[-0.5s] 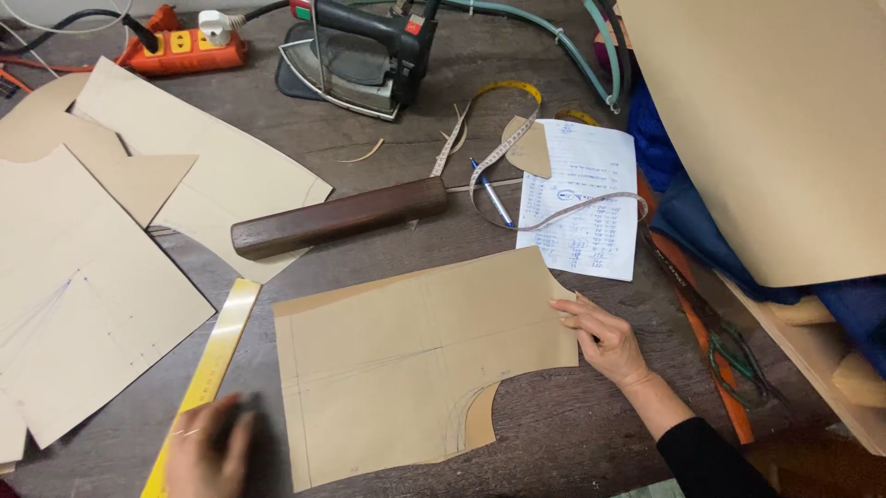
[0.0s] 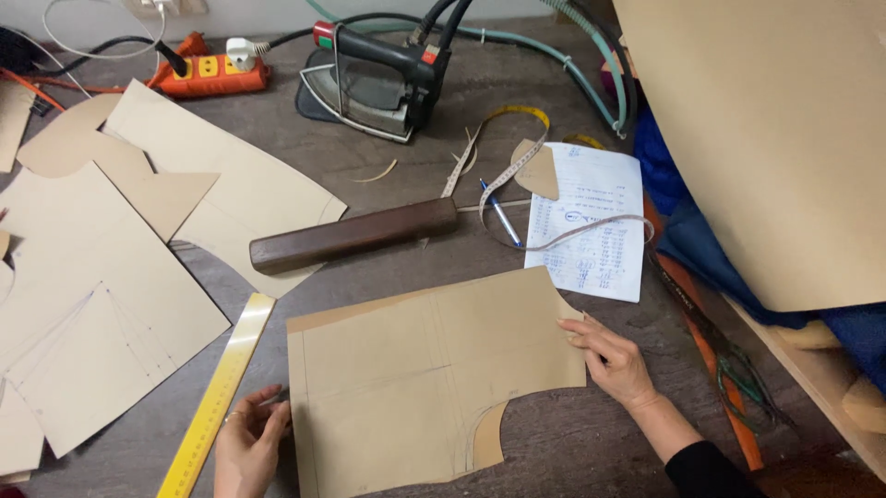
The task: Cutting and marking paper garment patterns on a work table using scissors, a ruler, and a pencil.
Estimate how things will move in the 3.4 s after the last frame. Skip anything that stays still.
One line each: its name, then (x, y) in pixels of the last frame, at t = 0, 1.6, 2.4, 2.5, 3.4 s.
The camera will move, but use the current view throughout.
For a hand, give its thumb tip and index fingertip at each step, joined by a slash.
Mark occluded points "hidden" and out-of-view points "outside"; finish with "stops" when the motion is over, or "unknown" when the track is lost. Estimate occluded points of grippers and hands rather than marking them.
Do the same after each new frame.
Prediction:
stacked brown paper bodice patterns: (426, 376) (430, 344) stops
long dark wooden block: (354, 235) (354, 235) (300, 212) (264, 204) (220, 197)
yellow and white measuring tape: (515, 169) (515, 169) (505, 117) (551, 91) (564, 117)
blue and white pen: (501, 213) (501, 213) (501, 213) (501, 213) (452, 112)
left hand: (283, 405)/(281, 390) (301, 373)/(275, 352) (278, 242)/(293, 200) (248, 240)/(254, 193) (298, 292)/(277, 253)
right hand: (584, 340)/(571, 342) (493, 246)/(482, 240) (496, 115)/(494, 133) (560, 108)/(553, 95) (479, 162)/(482, 150)

